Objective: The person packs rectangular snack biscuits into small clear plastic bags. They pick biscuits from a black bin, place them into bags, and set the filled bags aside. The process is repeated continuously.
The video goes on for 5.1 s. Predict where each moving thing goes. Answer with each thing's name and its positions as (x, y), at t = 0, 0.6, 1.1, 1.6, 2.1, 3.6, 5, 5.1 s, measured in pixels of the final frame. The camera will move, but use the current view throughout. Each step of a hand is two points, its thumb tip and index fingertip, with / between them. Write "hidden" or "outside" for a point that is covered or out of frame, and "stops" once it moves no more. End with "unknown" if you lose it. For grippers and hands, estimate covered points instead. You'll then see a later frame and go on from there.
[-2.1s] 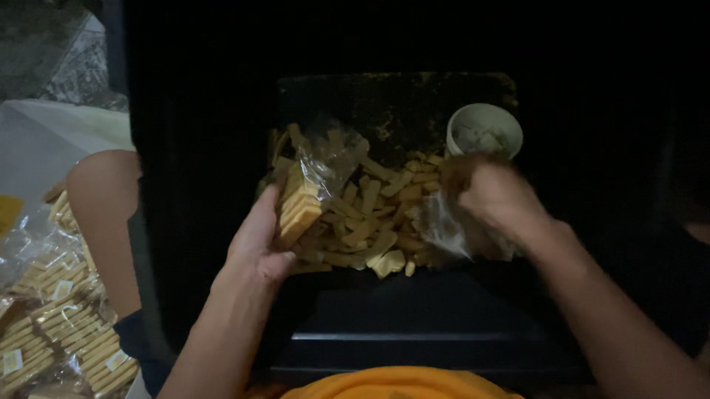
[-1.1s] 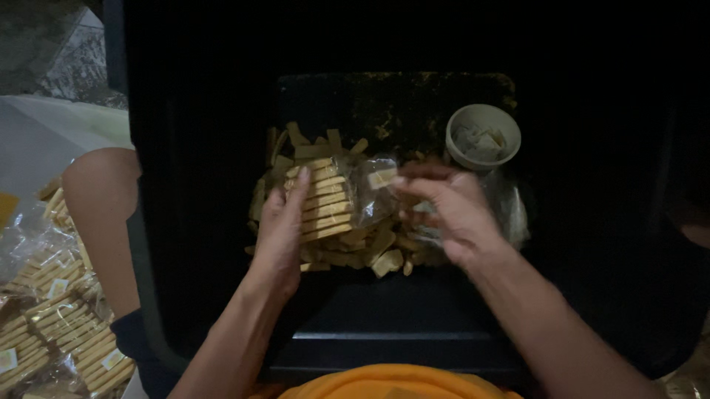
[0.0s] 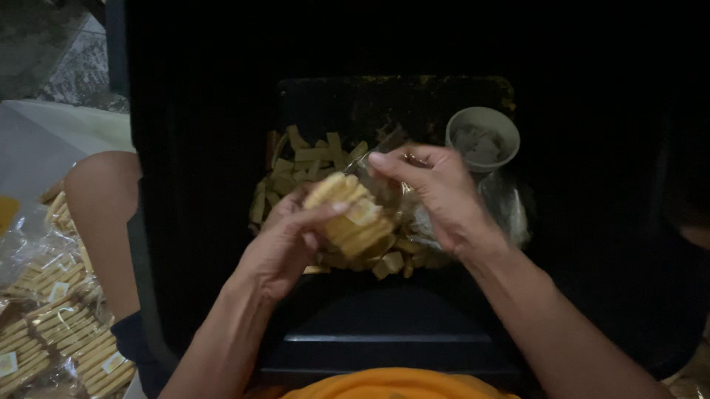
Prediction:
clear bag filled with biscuits: (351, 213) (47, 155) hidden hidden hidden hidden hidden hidden
clear plastic bag: hidden hidden hidden (363, 205) (310, 228) (341, 247) (262, 186) (271, 186)
left hand: (343, 206)/(336, 189) (161, 172)/(155, 155) (225, 127)/(216, 106) (368, 177)/(362, 197) (365, 172)/(351, 206) (285, 186)/(335, 225) (243, 188)/(245, 168) (253, 198)/(255, 176)
right hand: (376, 161)/(374, 171) (435, 188)/(439, 195) (445, 242)/(460, 240) (354, 253)/(359, 242) (385, 200)/(384, 200) (375, 230)/(380, 259) (363, 283)/(348, 253) (395, 267)/(379, 254)

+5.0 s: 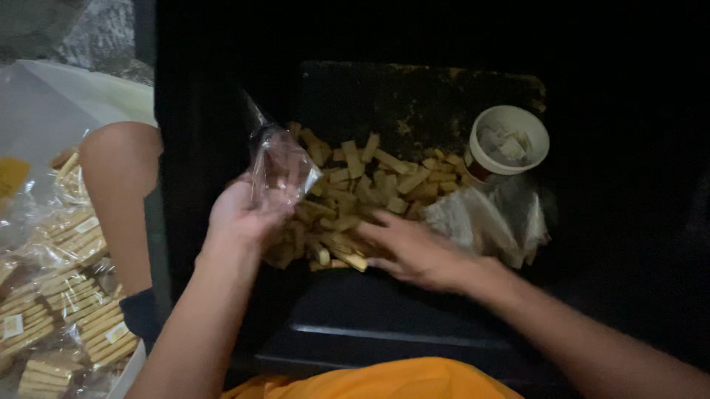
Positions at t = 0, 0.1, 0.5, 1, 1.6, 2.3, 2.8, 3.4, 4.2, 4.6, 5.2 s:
clear plastic bag: (277, 164) (284, 165) (278, 180) (284, 212) (301, 174) (300, 165) (289, 172) (289, 159) (336, 172) (358, 160) (309, 88)
pair of rectangular biscuits: hidden hidden hidden hidden hidden hidden hidden (388, 200) (334, 199) (347, 177) (290, 125)
left hand: (259, 164)/(263, 145) (267, 174)/(270, 153) (268, 186)/(274, 168) (265, 207)/(270, 188) (283, 176)/(286, 156) (286, 174)/(290, 148) (273, 177)/(276, 154) (271, 175)/(280, 142) (309, 171)/(345, 154) (329, 160)/(353, 158) (268, 121)/(270, 130)
right hand: (365, 261)/(354, 233) (397, 250)/(382, 237) (369, 176)/(352, 145) (345, 171)/(328, 144) (388, 198)/(385, 181) (411, 185)/(405, 179) (408, 202)/(399, 189) (401, 206)/(402, 189) (348, 219)/(336, 191) (354, 188)/(338, 164) (433, 103)/(414, 66)

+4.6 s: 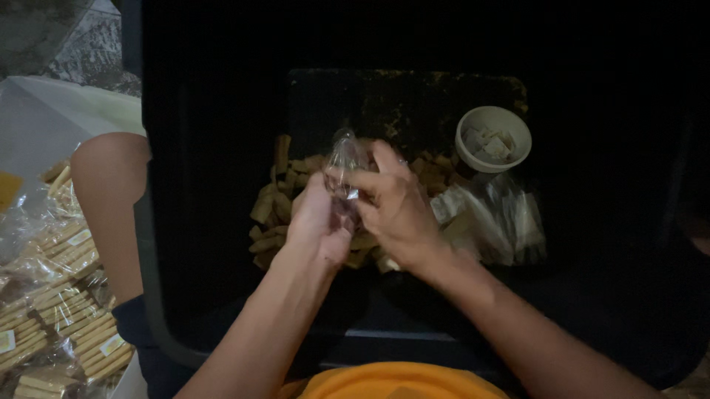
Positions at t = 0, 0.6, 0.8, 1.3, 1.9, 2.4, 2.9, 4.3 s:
clear plastic bag: (346, 168) (297, 102) (292, 97) (306, 116) (311, 107) (335, 110) (364, 122) (319, 106)
pair of rectangular biscuits: (336, 185) (280, 137) (270, 132) (286, 150) (287, 146) (317, 143) (343, 153) (303, 154)
rectangular biscuit: hidden hidden hidden hidden hidden (387, 113) (343, 132) (300, 131)
left hand: (319, 169)/(342, 167) (259, 134)/(261, 142) (247, 132)/(250, 137) (264, 145)/(271, 147) (263, 139)/(273, 144) (301, 138)/(314, 136) (336, 147)/(355, 144) (272, 131)/(290, 137)
right hand: (341, 195)/(326, 172) (414, 114)/(394, 80) (362, 182)/(342, 169) (354, 198)/(340, 177) (351, 190)/(345, 178) (402, 121)/(412, 105) (396, 148)/(366, 126) (406, 159)/(399, 148)

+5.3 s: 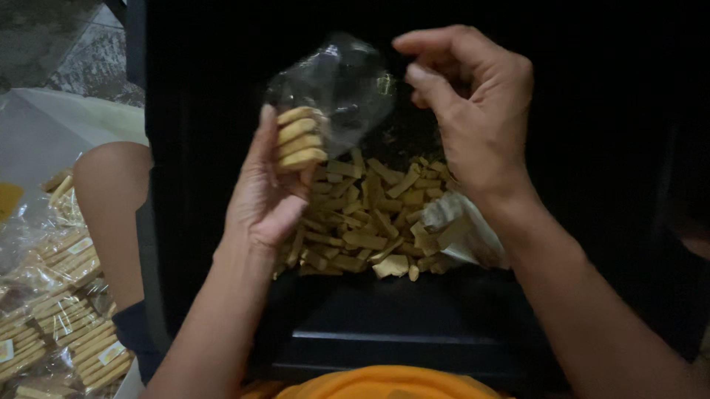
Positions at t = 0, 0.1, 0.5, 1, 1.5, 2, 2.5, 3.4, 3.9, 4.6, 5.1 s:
clear plastic bag: (324, 105) (307, 107) (304, 123) (345, 131) (333, 124) (301, 132) (306, 133) (356, 145) (285, 122) (324, 117) (322, 112)
pair of rectangular biscuits: (301, 153) (286, 155) (286, 170) (331, 170) (311, 169) (286, 180) (289, 181) (343, 187) (267, 171) (306, 174) (308, 166)
rectangular biscuit: (296, 131) (283, 133) (282, 149) (328, 147) (306, 148) (278, 161) (282, 163) (342, 166) (257, 151) (298, 152) (298, 145)
rectangular biscuit: (295, 115) (279, 119) (278, 135) (328, 131) (303, 135) (273, 149) (276, 149) (337, 151) (253, 138) (294, 138) (294, 132)
rectangular biscuit: hidden hidden (382, 177) (358, 97) (302, 120) (269, 136) (273, 136) (336, 136) (249, 124) (290, 124) (289, 117)
rectangular biscuit: hidden hidden hidden hidden hidden hidden (377, 186) (329, 122) (244, 111) (286, 110) (285, 104)
left hand: (266, 110)/(296, 116) (251, 123)/(273, 126) (250, 132)/(267, 140) (297, 130)/(323, 132) (274, 128)/(298, 132) (243, 138)/(269, 139) (249, 137)/(274, 141) (309, 128)/(341, 135) (212, 119)/(247, 122) (254, 120)/(288, 122) (254, 116)/(292, 122)
right hand: (414, 75)/(401, 65) (413, 115)/(400, 105) (401, 179)/(393, 163) (377, 99)/(385, 84) (397, 76)/(376, 70) (404, 200)/(403, 196) (400, 195)/(389, 186) (346, 114)/(335, 107) (349, 197)/(339, 186) (355, 235)/(348, 220) (463, 80)/(477, 48)

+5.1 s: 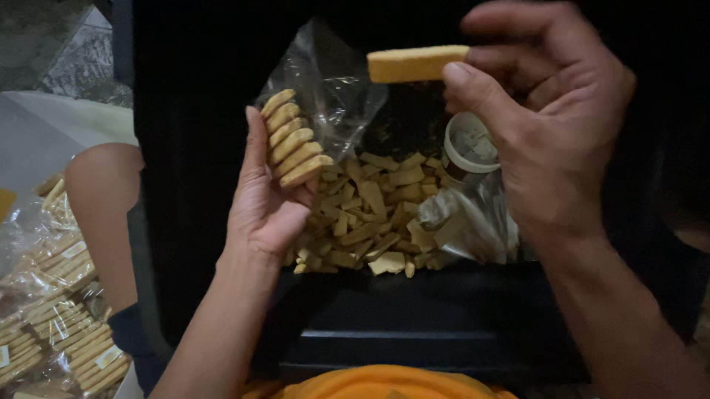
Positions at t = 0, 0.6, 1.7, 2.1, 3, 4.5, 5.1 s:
clear plastic bag: (315, 111) (350, 135) (355, 147) (369, 142) (355, 135) (358, 160) (356, 154)
pair of rectangular biscuits: (302, 165) (337, 182) (342, 184) (364, 177) (349, 173) (348, 196) (353, 192)
rectangular biscuit: (292, 144) (335, 160) (344, 167) (366, 157) (352, 155) (351, 178) (356, 173)
rectangular biscuit: (287, 131) (331, 147) (345, 153) (363, 144) (346, 142) (351, 165) (352, 160)
rectangular biscuit: (282, 116) (331, 130) (340, 138) (358, 131) (341, 124) (343, 150) (343, 146)
rectangular biscuit: (277, 103) (330, 114) (340, 125) (360, 116) (342, 110) (344, 137) (343, 132)
rectangular biscuit: (418, 64) (338, 95) (345, 111) (363, 103) (346, 96) (347, 125) (346, 118)
left hand: (247, 116)/(285, 121) (299, 130)/(331, 133) (341, 124)/(352, 135) (367, 141)/(366, 147) (350, 133)/(357, 137) (350, 156)/(355, 167) (350, 152)/(356, 160)
right hand: (452, 77)/(465, 45) (365, 85)/(366, 77) (373, 148)/(375, 150) (398, 133)/(393, 139) (375, 149)/(376, 148) (375, 170)/(380, 166) (385, 149)/(385, 158)

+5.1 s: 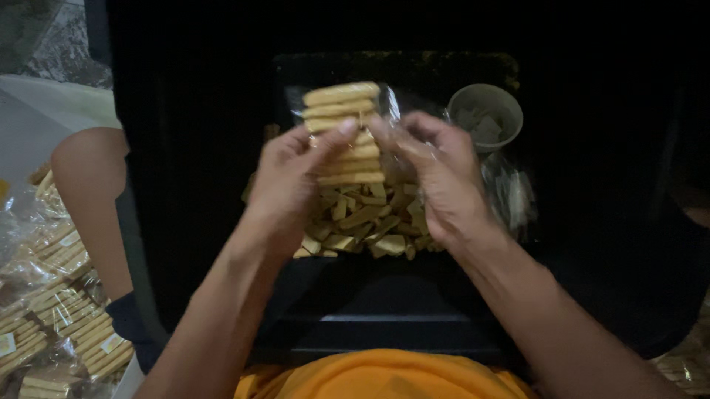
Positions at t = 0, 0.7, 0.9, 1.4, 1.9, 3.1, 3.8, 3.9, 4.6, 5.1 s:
clear plastic bag: (353, 133) (263, 82) (263, 94) (265, 94) (304, 124) (373, 157) (328, 148) (325, 150) (377, 125) (383, 139)
pair of rectangular biscuits: (351, 173) (264, 146) (265, 156) (270, 155) (296, 174) (348, 203) (312, 190) (307, 190) (347, 174) (361, 180)
rectangular biscuit: (353, 153) (250, 127) (250, 137) (255, 138) (286, 158) (353, 178) (307, 169) (302, 170) (348, 150) (363, 153)
rectangular biscuit: (348, 140) (241, 113) (242, 123) (246, 126) (280, 147) (361, 160) hidden hidden hidden hidden
rectangular biscuit: (338, 124) (228, 92) (230, 107) (235, 111) (274, 131) hidden hidden hidden hidden hidden
rectangular biscuit: (338, 110) (214, 80) (218, 100) (224, 104) (265, 123) hidden hidden hidden hidden hidden
rectangular biscuit: (341, 94) (200, 74) (205, 92) (213, 100) (255, 119) hidden hidden hidden hidden hidden
small white label: hidden hidden hidden hidden hidden hidden hidden hidden (479, 56) (407, 113)
left hand: (345, 131)/(353, 139) (201, 105)/(234, 96) (209, 111)/(243, 104) (215, 121)/(243, 110) (260, 134)/(285, 133) (346, 139)/(374, 152) (293, 145)/(312, 147) (284, 150)/(305, 152) (330, 120)/(355, 130) (349, 113)/(381, 129)
right hand: (383, 126)/(383, 137) (366, 191)/(360, 180) (374, 174)/(372, 166) (354, 152)/(346, 135) (413, 140)/(408, 124) (376, 167)/(360, 89) (485, 95)/(491, 109) (494, 102)/(497, 96) (503, 70)/(516, 49) (410, 119)/(402, 107)

